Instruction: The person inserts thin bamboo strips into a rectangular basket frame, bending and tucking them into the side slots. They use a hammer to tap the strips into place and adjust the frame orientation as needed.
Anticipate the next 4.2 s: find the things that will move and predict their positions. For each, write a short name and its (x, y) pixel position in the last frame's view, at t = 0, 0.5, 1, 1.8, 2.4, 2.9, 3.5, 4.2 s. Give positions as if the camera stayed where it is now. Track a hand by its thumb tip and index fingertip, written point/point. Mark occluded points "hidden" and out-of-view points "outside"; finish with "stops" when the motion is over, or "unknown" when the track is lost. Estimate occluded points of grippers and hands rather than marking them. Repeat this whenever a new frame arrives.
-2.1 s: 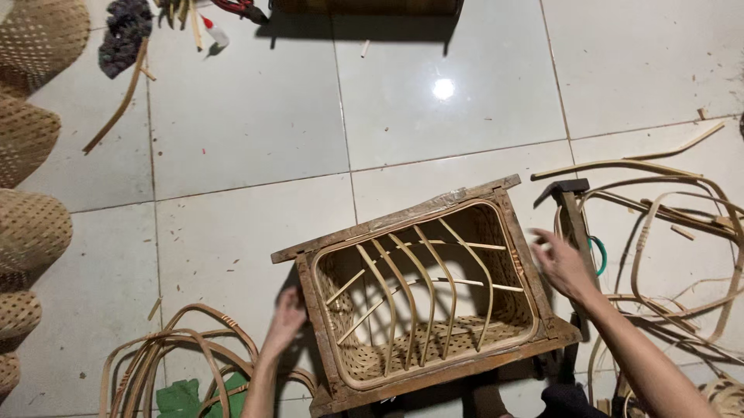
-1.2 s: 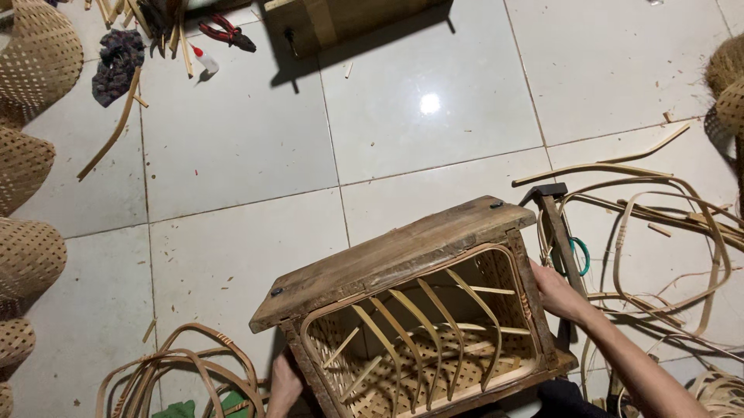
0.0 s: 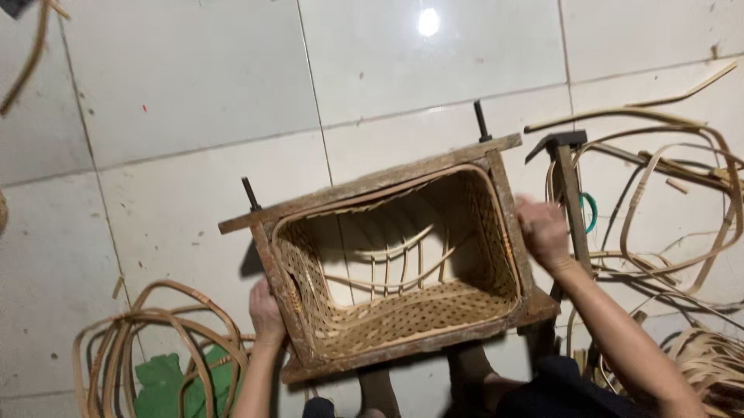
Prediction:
wooden frame with woven basket: (393, 261) (393, 255) (398, 262) (405, 255) (416, 248) (423, 245) (417, 240) (392, 243)
hammer with wooden handle: (571, 195) (580, 172) (621, 274) (469, 319) (417, 313) (367, 322) (417, 261) (575, 263)
left hand: (277, 281)/(271, 272) (422, 353)/(406, 294) (406, 359)/(418, 312) (316, 259)/(278, 233) (319, 247)/(288, 224) (302, 240)/(272, 222) (304, 233)/(278, 220) (289, 276)/(287, 252)
right hand: (516, 215)/(528, 196) (570, 181)/(584, 177) (703, 296)/(700, 284) (452, 332)/(446, 319) (402, 325)/(393, 312) (362, 334)/(352, 320) (421, 253)/(412, 254) (558, 237)/(573, 229)

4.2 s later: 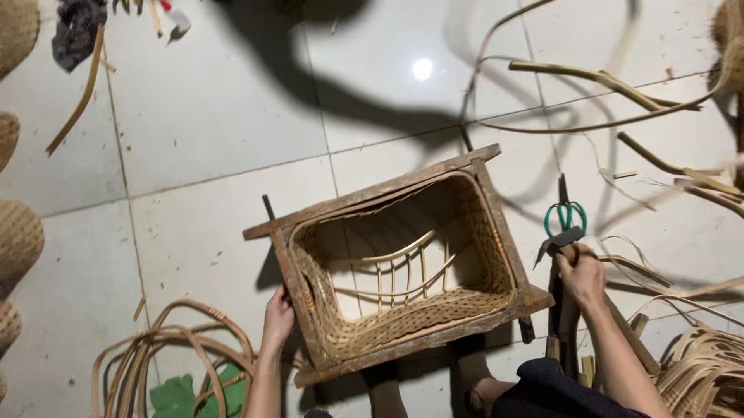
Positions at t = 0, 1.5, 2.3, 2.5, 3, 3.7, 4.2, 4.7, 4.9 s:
wooden frame with woven basket: (398, 265) (388, 255) (383, 261) (380, 261) (321, 215) (305, 219) (306, 219) (315, 209) (328, 199)
hammer with wooden handle: (574, 273) (601, 282) stops
left hand: (299, 300)/(297, 277) (268, 281)/(260, 261) (377, 304)/(378, 293) (397, 334)/(421, 310) (250, 268)/(298, 256) (237, 258)/(233, 237) (235, 259)/(232, 239) (229, 231)/(247, 213) (245, 223)/(252, 196)
right hand: (557, 251)/(570, 243) (484, 233)/(484, 212) (487, 199)/(488, 189) (472, 166)/(477, 141) (444, 201)/(455, 197) (406, 307)/(415, 291) (401, 313)/(407, 271) (428, 275)/(424, 232) (455, 231)/(444, 190)

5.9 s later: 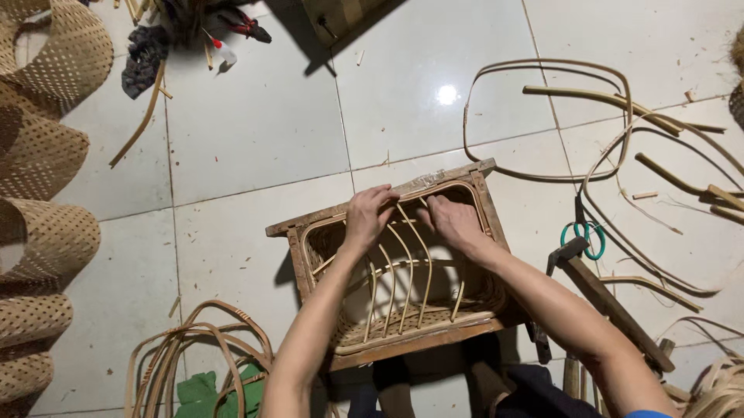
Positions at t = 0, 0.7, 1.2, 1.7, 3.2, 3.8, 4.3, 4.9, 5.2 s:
knife with wooden handle: (572, 366) (572, 366) (572, 366) (572, 366) hidden (569, 360) (570, 256) (519, 156) (517, 155)
thin bent bamboo strip: (460, 261) (467, 293) (465, 290) hidden hidden hidden hidden (560, 326) (560, 326)
thin bent bamboo strip: (429, 261) (435, 276) (435, 282) hidden hidden hidden hidden hidden hidden
thin bent bamboo strip: (410, 267) (410, 267) (410, 267) (427, 277) hidden hidden hidden hidden hidden
left hand: (395, 211)/(395, 197) (397, 217)/(395, 209) (397, 216)/(392, 208) (365, 222)/(362, 220) (393, 225)/(395, 219) (399, 228)/(398, 201) (408, 232)/(410, 204) (409, 237)/(415, 209) (408, 237)/(415, 210)
right hand: (421, 211)/(436, 211) (414, 229)/(426, 230) (420, 235)/(419, 226) (393, 236)/(386, 223) (559, 322)/(567, 310) (564, 331)/(593, 325) (542, 252)/(540, 242) (458, 196)/(447, 183) (453, 195)/(453, 188)

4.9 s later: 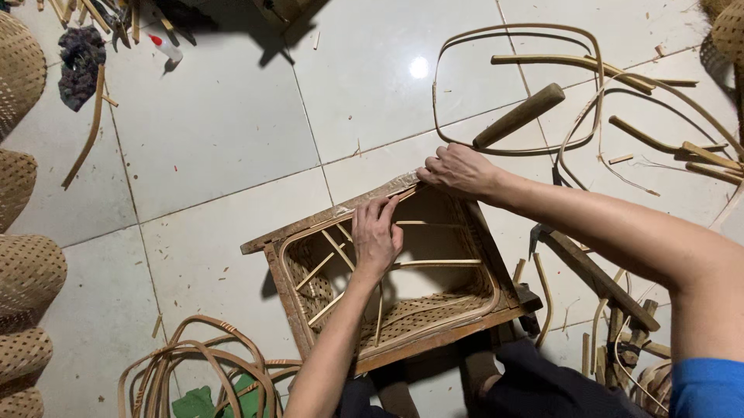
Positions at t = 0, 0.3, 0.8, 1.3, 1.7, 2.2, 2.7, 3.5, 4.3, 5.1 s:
knife with wooden handle: (491, 136) (488, 134) (480, 115) (471, 108) (472, 117) (590, 289) (603, 293) stops
thin bent bamboo strip: (546, 298) (546, 298) (546, 298) (546, 298) (546, 298) (546, 298) (544, 290) (474, 257) (456, 247) (455, 246)
left hand: (390, 226)/(393, 197) (389, 226)/(393, 197) (395, 220)/(395, 201) (399, 214)/(394, 204) (390, 209)/(392, 200) (452, 339)/(440, 309) (451, 342)/(443, 309) (454, 341)/(444, 309) (389, 191)/(397, 185) (372, 209)/(368, 204)
right hand: (436, 178)/(424, 165) (431, 178)/(430, 169) (430, 171)/(438, 169) (425, 184)/(436, 179) (427, 175)/(429, 168) (548, 254)/(557, 255) (535, 265)/(543, 262) (450, 185)/(443, 182) (429, 200)/(429, 203) (505, 207)/(505, 203)

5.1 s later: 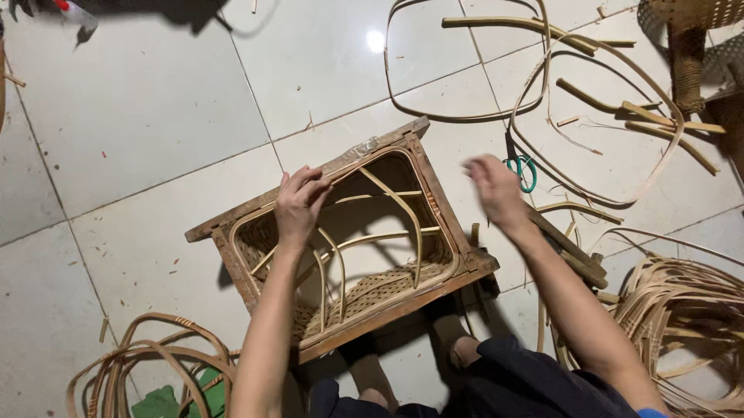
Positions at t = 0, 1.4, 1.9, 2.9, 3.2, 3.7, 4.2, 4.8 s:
thin bent bamboo strip: hidden hidden hidden hidden hidden hidden (505, 280) (530, 203)
left hand: (332, 187)/(327, 182) (341, 180)/(337, 171) (341, 178)/(339, 169) (341, 179)/(338, 170) (317, 193)/(321, 180) (300, 202)/(306, 193) (311, 200)/(314, 188) (317, 192)/(316, 184)
right hand: (463, 176)/(463, 172) (363, 171)/(362, 168) (364, 179)/(369, 178) (366, 182)/(368, 179) (393, 190)/(374, 172) (488, 261)/(481, 249) (475, 256)/(468, 245) (515, 194)/(509, 179)

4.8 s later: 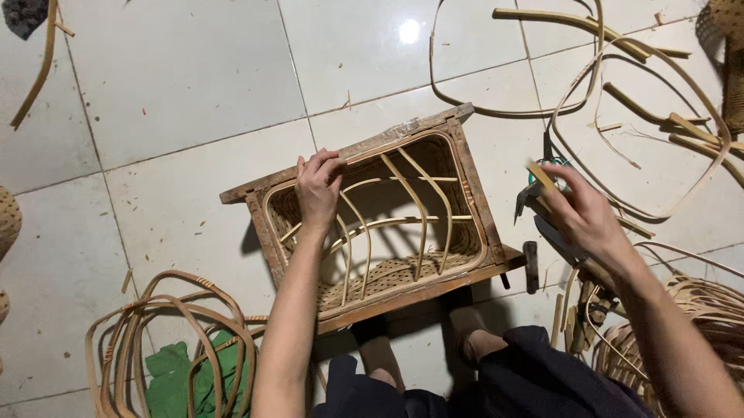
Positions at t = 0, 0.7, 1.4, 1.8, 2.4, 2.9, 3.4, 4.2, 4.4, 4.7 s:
hammer with wooden handle: (578, 246) (578, 246) (578, 246) (577, 228) (575, 208) (405, 182) (441, 170) (518, 219) (537, 246) (516, 290)
thin bent bamboo strip: (564, 203) (399, 223) (402, 222) (398, 217) stops
left hand: (343, 173)/(343, 165) (350, 174)/(350, 165) (348, 169)/(349, 161) (312, 189)/(322, 174) (300, 193)/(311, 178) (306, 191)/(317, 178) (306, 193)/(316, 179) (307, 290)/(280, 267) (307, 292)/(283, 266) (310, 289)/(294, 263)
right hand: (547, 195)/(541, 179) (375, 162)/(372, 163) (380, 174)/(382, 178) (484, 170)/(479, 155) (555, 199)/(566, 192) (409, 175)/(380, 147) (442, 167)/(421, 137) (504, 213)/(506, 182) (526, 256)/(523, 235) (524, 295)/(509, 266)

